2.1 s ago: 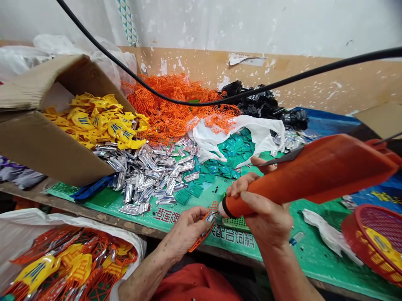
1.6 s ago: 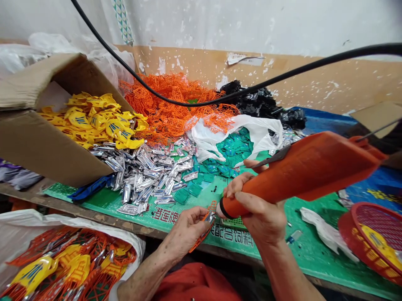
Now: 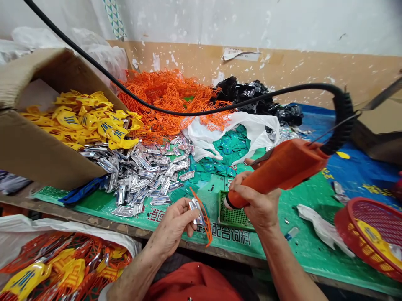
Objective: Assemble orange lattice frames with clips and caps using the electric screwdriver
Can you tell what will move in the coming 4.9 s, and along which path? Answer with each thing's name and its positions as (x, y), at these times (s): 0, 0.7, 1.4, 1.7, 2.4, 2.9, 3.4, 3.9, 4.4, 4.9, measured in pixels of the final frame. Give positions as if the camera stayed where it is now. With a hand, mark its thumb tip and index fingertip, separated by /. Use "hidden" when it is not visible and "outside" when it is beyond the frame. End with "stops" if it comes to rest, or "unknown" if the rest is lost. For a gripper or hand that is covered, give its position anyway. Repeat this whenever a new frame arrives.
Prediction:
orange electric screwdriver: (276, 171) (307, 163) (277, 164) (270, 168) (275, 182) (289, 182) (371, 114) stops
orange lattice frame with teal insert: (201, 217) (205, 217) (205, 217) (206, 218) (207, 219) (208, 217) (197, 214) (183, 214) (175, 207) (183, 201)
silver clip: hidden hidden hidden hidden hidden hidden hidden hidden (186, 200) (192, 213)
left hand: (204, 209)/(199, 211) (206, 206)/(205, 209) (208, 205)/(205, 209) (208, 204)/(206, 209) (205, 208)/(201, 212) (211, 213)/(209, 212) (190, 227)/(191, 206) (177, 228)/(177, 206) (179, 215)/(176, 203) (173, 221)/(170, 190)
right hand: (236, 184)/(242, 181) (250, 180)/(260, 156) (223, 190)/(236, 154) (220, 191)/(227, 169) (209, 199)/(212, 195) (240, 189)/(253, 163) (241, 171)/(296, 147) (179, 180)/(181, 176) (189, 196)/(195, 197) (194, 210)/(201, 200)

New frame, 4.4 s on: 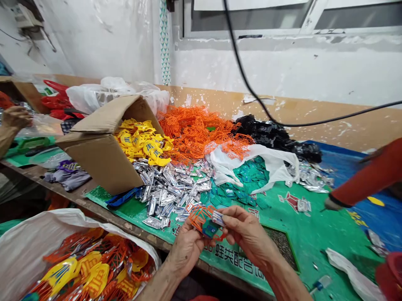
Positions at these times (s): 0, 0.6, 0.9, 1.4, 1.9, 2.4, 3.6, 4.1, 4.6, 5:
orange lattice frame with teal insert: (207, 223) (213, 219) (217, 225) (226, 227) (233, 226) (236, 236) (240, 234) (238, 236) (234, 239) (226, 247)
silver clip: (218, 218) (223, 232) (224, 235) (229, 233) (236, 244) (240, 260) hidden hidden hidden (229, 259)
left hand: (209, 232)/(206, 221) (202, 238)/(201, 208) (217, 244)/(233, 231) (224, 237)/(233, 232) (226, 247)/(237, 243) (235, 263)/(242, 256) (222, 252)/(233, 254) (224, 258)/(236, 260) (224, 258)/(230, 269) (224, 264)/(225, 276)
right hand: (224, 215)/(224, 217) (227, 228)/(230, 221) (225, 233)/(227, 226) (232, 237)/(231, 227) (250, 250)/(245, 247) (252, 265)/(249, 260) (254, 261)/(246, 249) (252, 262)/(242, 250) (247, 262)/(239, 258) (232, 259)/(229, 266)

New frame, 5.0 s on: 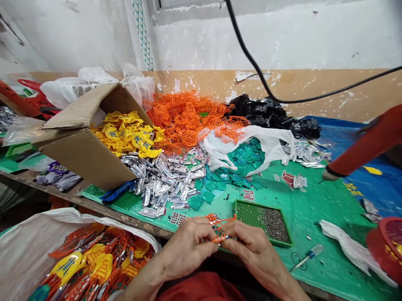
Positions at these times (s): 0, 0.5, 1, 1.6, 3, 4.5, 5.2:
orange electric screwdriver: (367, 144) (367, 144) (367, 144) (327, 151) (286, 175) (292, 172) (295, 173)
orange lattice frame with teal insert: (217, 228) (210, 237) (213, 233) (214, 227) stops
silver clip: (220, 239) (215, 228) (216, 225) (217, 219) stops
left hand: (215, 245)/(215, 255) (217, 239)/(215, 242) (216, 235)/(220, 239) (222, 224)/(225, 227) (222, 224)/(226, 229) (225, 225)/(227, 230) (226, 224)/(229, 227)
right hand: (222, 239)/(220, 246) (215, 230)/(215, 233) unknown

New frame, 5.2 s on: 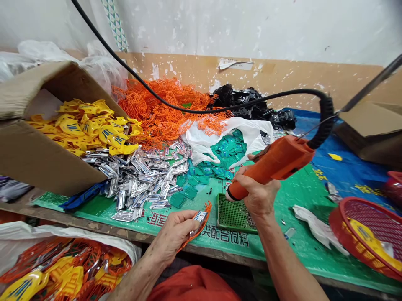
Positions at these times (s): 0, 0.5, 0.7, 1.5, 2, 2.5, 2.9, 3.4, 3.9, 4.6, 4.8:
orange electric screwdriver: (271, 166) (267, 167) (270, 166) (286, 169) (295, 166) (295, 168) (295, 167) (295, 168) (296, 169) (322, 164) (315, 184)
left hand: (205, 223)/(210, 224) (205, 224)/(208, 227) (205, 223)/(208, 227) (203, 222)/(209, 221) (204, 222)/(209, 220) (204, 221)/(209, 219) (206, 225)/(211, 226) (206, 225)/(212, 226) (206, 225)/(211, 227) (209, 228)/(213, 233) (207, 230)/(214, 233)
right hand: (237, 173)/(243, 171) (234, 174)/(241, 168) (236, 174)/(243, 168) (248, 174)/(252, 176) (257, 169)/(261, 170) (258, 171)/(265, 172) (257, 171)/(265, 172) (257, 172)/(265, 172) (256, 172)/(264, 172) (270, 170)/(281, 164) (267, 188)/(282, 166)

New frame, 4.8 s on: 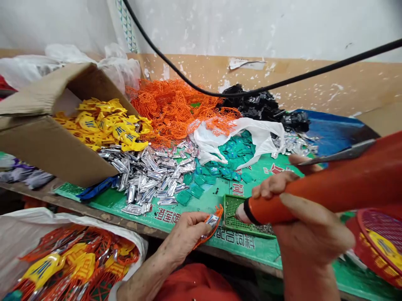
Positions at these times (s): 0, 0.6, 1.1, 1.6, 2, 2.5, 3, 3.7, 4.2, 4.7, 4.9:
orange electric screwdriver: (333, 188) (311, 185) (318, 188) (316, 190) (316, 193) (311, 198) (358, 180) (308, 173) (306, 174) (304, 173) (311, 172)
orange lattice frame with teal insert: (210, 227) (210, 228) (210, 224) (211, 224) (212, 228) (211, 233) (208, 227) (209, 217) (211, 217) (214, 216) (214, 215)
silver clip: (212, 221) (213, 222) (214, 223) (215, 225) (215, 227) (215, 227) (208, 218) (203, 214) (207, 215) (211, 211) (213, 209)
left hand: (214, 228)/(221, 233) (217, 229)/(221, 235) (219, 226)/(220, 238) (217, 229)/(219, 239) (221, 228)/(215, 240) (221, 232)/(221, 239) (213, 222)/(212, 229) (211, 216)/(205, 220) (212, 216)/(208, 223) (214, 211)/(216, 212) (215, 211)/(217, 211)
right hand: (279, 190)/(296, 168) (249, 197)/(267, 168) (251, 200)/(267, 172) (248, 198)/(263, 169) (246, 203)/(257, 181) (231, 208)/(239, 187) (275, 184)/(290, 169) (268, 176)/(275, 177) (266, 176)/(275, 176) (265, 176)/(273, 175) (271, 174)/(277, 174)

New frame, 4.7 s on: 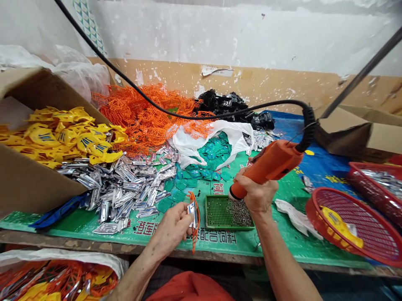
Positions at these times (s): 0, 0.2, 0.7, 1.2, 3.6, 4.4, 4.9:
orange electric screwdriver: (266, 167) (273, 165) hidden hidden (280, 171) hidden hidden
orange lattice frame with teal insert: (195, 220) (195, 219) (195, 220) (196, 221) (180, 234) (137, 281) (100, 257)
silver clip: (192, 215) (194, 213) (195, 215) (197, 214) (171, 226) outside (88, 282)
left hand: (195, 214)/(197, 215) (195, 214)/(198, 214) (199, 213)/(199, 219) (203, 213)/(202, 220) (176, 220)/(182, 218) outside/(129, 256) (78, 252)/(94, 230)
right hand: (237, 174)/(243, 172) (241, 172)/(246, 171) (229, 184)/(239, 157) (212, 192)/(217, 186) (246, 165)/(256, 161) (154, 286)/(162, 244) (106, 172)/(110, 164)

